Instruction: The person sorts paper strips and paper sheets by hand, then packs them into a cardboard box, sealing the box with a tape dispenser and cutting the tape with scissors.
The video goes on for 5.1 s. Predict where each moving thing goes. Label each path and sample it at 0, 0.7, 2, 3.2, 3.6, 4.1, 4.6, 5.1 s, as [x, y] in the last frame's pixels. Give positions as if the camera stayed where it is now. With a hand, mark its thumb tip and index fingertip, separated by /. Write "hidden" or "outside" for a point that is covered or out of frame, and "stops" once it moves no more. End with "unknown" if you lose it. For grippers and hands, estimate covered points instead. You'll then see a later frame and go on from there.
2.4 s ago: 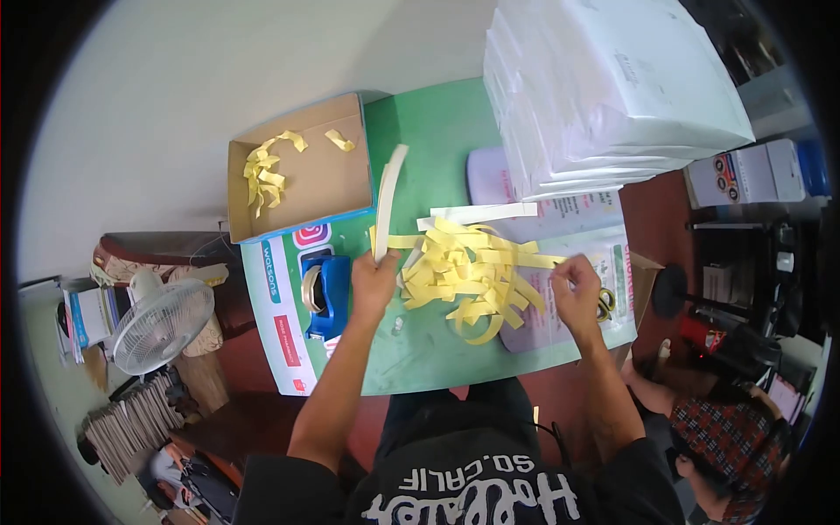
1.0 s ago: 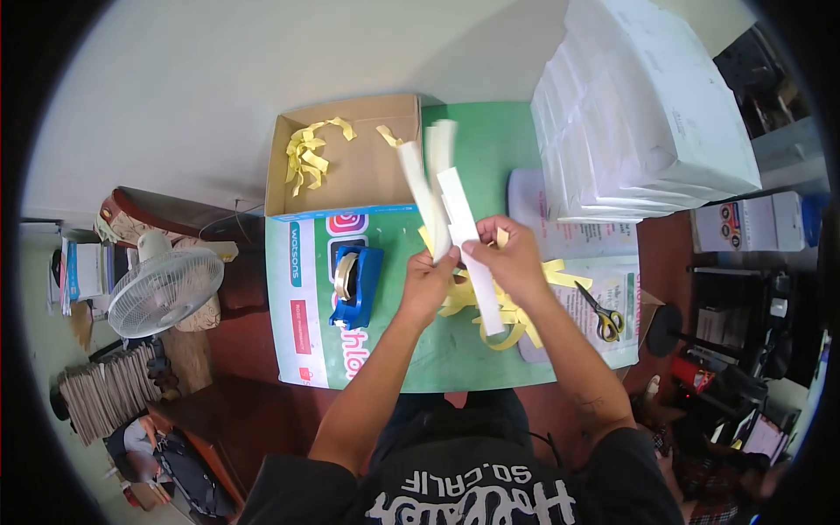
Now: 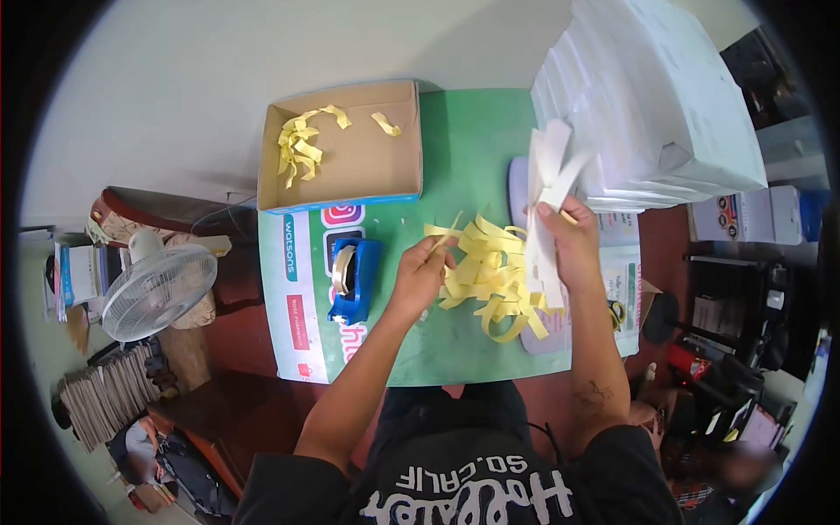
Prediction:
bundle of straight white and yellow strips: [545, 217] [544, 260] [267, 283] [385, 279] [455, 238] [486, 244] [334, 324] [284, 331]
flat white paper strips: [547, 243] [543, 267] hidden hidden hidden hidden hidden hidden
pile of curled yellow strips: [491, 273] [491, 273] [491, 273] [491, 273] [487, 269] [487, 280] [428, 131] [342, 140]
left hand: [446, 250]/[459, 243] [525, 239]/[535, 248] [257, 267]/[269, 266] [399, 283]/[409, 300] [455, 248]/[456, 244] [474, 259]/[471, 255] [345, 325]/[369, 316] [294, 339]/[313, 349]
right hand: [540, 205]/[534, 198] [534, 260]/[538, 242] [360, 109]/[349, 125] [457, 360]/[468, 309] [495, 314]/[509, 247] [491, 269]/[487, 249] [398, 129]/[396, 120] [456, 180]/[483, 148]

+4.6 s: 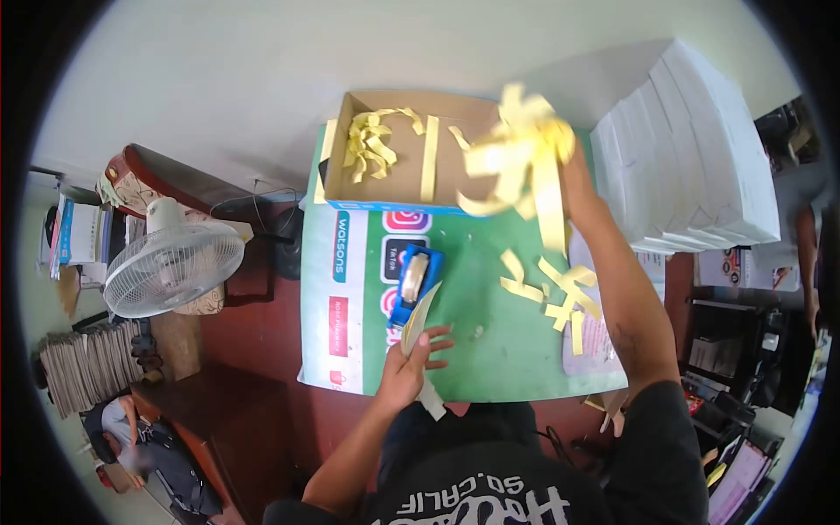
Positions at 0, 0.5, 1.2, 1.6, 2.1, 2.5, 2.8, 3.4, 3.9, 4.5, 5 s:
bundle of straight white and yellow strips: [416, 331] [352, 339] [466, 353] [395, 298] [309, 275] [302, 298] [411, 290] [420, 273] [412, 291] stops
pile of curled yellow strips: [522, 155] [416, 144] stops
small bunch of yellow paper scraps: [554, 291] [554, 291] [533, 266] [512, 237] [522, 184] [445, 150] [445, 150] hidden hidden hidden hidden
blue tape dispenser: [415, 285] [415, 285] [415, 285] [417, 288] [340, 256] [346, 251] stops
yellow and black scissors: [632, 334] [632, 334] [632, 334] [632, 334] [632, 334] [632, 334] [632, 334] [632, 334] [630, 328] [517, 329] [453, 273]
left hand: [425, 333]/[442, 327] [356, 344]/[371, 357] [460, 356]/[454, 333] [426, 325]/[396, 313] [332, 292]/[312, 272] [330, 308]/[302, 281] [407, 305]/[391, 274] [423, 308]/[414, 254] [524, 224]/[533, 201] [503, 150]/[500, 143] [371, 299]/[368, 285]
right hand: [525, 149]/[519, 140] [541, 206]/[563, 180] [525, 287]/[549, 259] [500, 243]/[523, 217] [517, 182]/[528, 188] [505, 123]/[501, 129] [479, 121]/[471, 112] [493, 145]/[486, 143] [627, 344]/[642, 323] [528, 344]/[531, 334] [458, 301]/[469, 286]

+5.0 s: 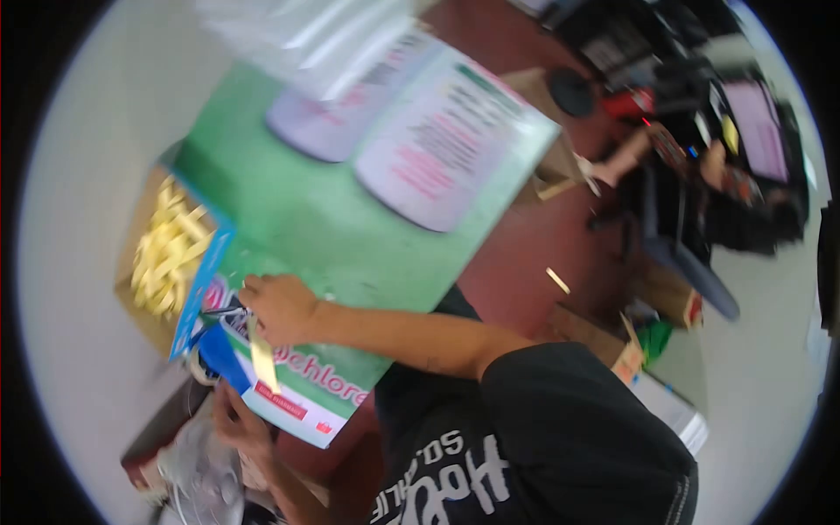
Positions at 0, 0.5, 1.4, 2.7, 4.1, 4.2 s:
yellow and black scissors: [236, 312] [338, 306] [338, 306] [338, 306] hidden hidden
large cardboard box: [549, 138] [549, 138] [549, 138] [644, 222] [447, 249] [413, 256]
white paper sheet: hidden [530, 176] [530, 176] hidden [503, 144] [472, 145]
dark green strapping cord: hidden [512, 145] [512, 145] hidden [395, 248] [373, 255]
left hand: [229, 391]/[223, 382] [501, 240]/[492, 186] [552, 186]/[527, 184] [677, 320]/[672, 305] [300, 340]/[288, 341] [288, 359]/[281, 360]
right hand: [264, 321]/[256, 304] [498, 288]/[503, 279] [562, 275]/[564, 282] [641, 270]/[634, 266] [597, 80]/[578, 70] [544, 52]/[535, 37]

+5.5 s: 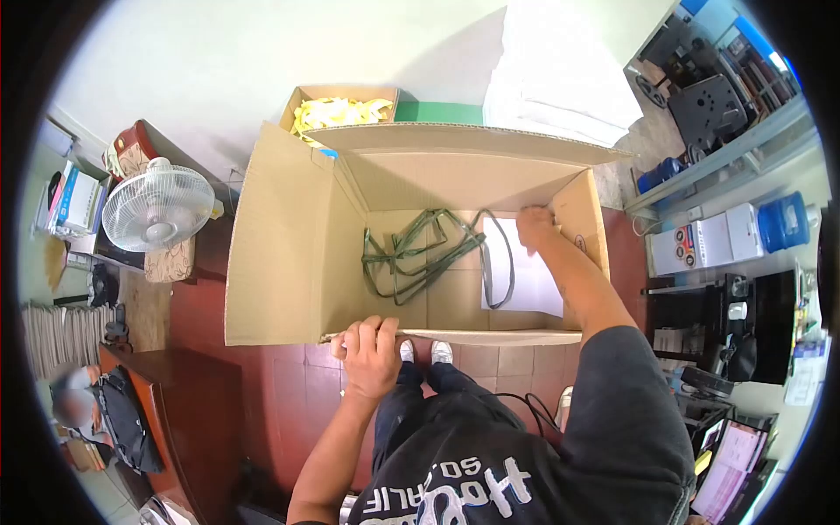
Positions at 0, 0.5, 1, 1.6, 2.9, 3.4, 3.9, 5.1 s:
large cardboard box: [433, 243] [438, 242] [456, 247] [469, 267] [469, 267] [469, 267] [475, 249] [498, 229]
white paper sheet: [521, 269] [457, 241] [719, 249] [657, 242] stops
dark green strapping cord: [427, 256] [427, 256] [427, 256] [438, 243] [290, 232] [239, 228] stops
short yellow paper strip: hidden [485, 179] [539, 336] [559, 430] [192, 172] [211, 118] hidden hidden
left hand: [399, 336]/[392, 321] [401, 362]/[399, 320] [404, 368]/[391, 326] [447, 289]/[437, 235] [300, 249]/[302, 229] [191, 204]/[190, 190] [411, 365]/[410, 331] [525, 30]/[493, 56]
right hand: [527, 245]/[528, 225] [495, 188]/[491, 182] [717, 213]/[711, 215] [559, 425]/[554, 430] [183, 191]/[203, 185] [195, 135]/[217, 107] [655, 216]/[677, 192] [635, 80]/[612, 103]

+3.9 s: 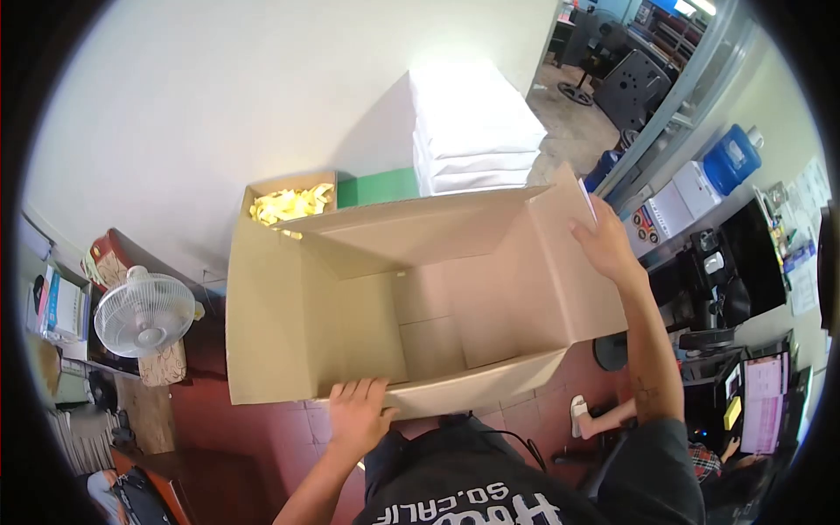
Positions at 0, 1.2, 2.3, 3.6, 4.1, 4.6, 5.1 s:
large cardboard box: [427, 302] [439, 280] [439, 280] [382, 299] [360, 308] [374, 309] [383, 311]
wrapped white paper pack: [475, 108] [473, 115] [483, 222] [376, 317] [368, 289] [363, 293] [356, 315]
left hand: [396, 413]/[386, 384] [421, 96]/[403, 126] [449, 167]/[391, 141] [381, 409]/[356, 396] [380, 406]/[349, 390] [376, 409]/[340, 397] [336, 381]/[312, 371]
right hand: [576, 221]/[593, 191] [532, 102]/[520, 130] [602, 228]/[548, 205] [345, 299]/[337, 283] [367, 313]/[365, 319] [358, 296]/[360, 299] [359, 300]/[360, 293]

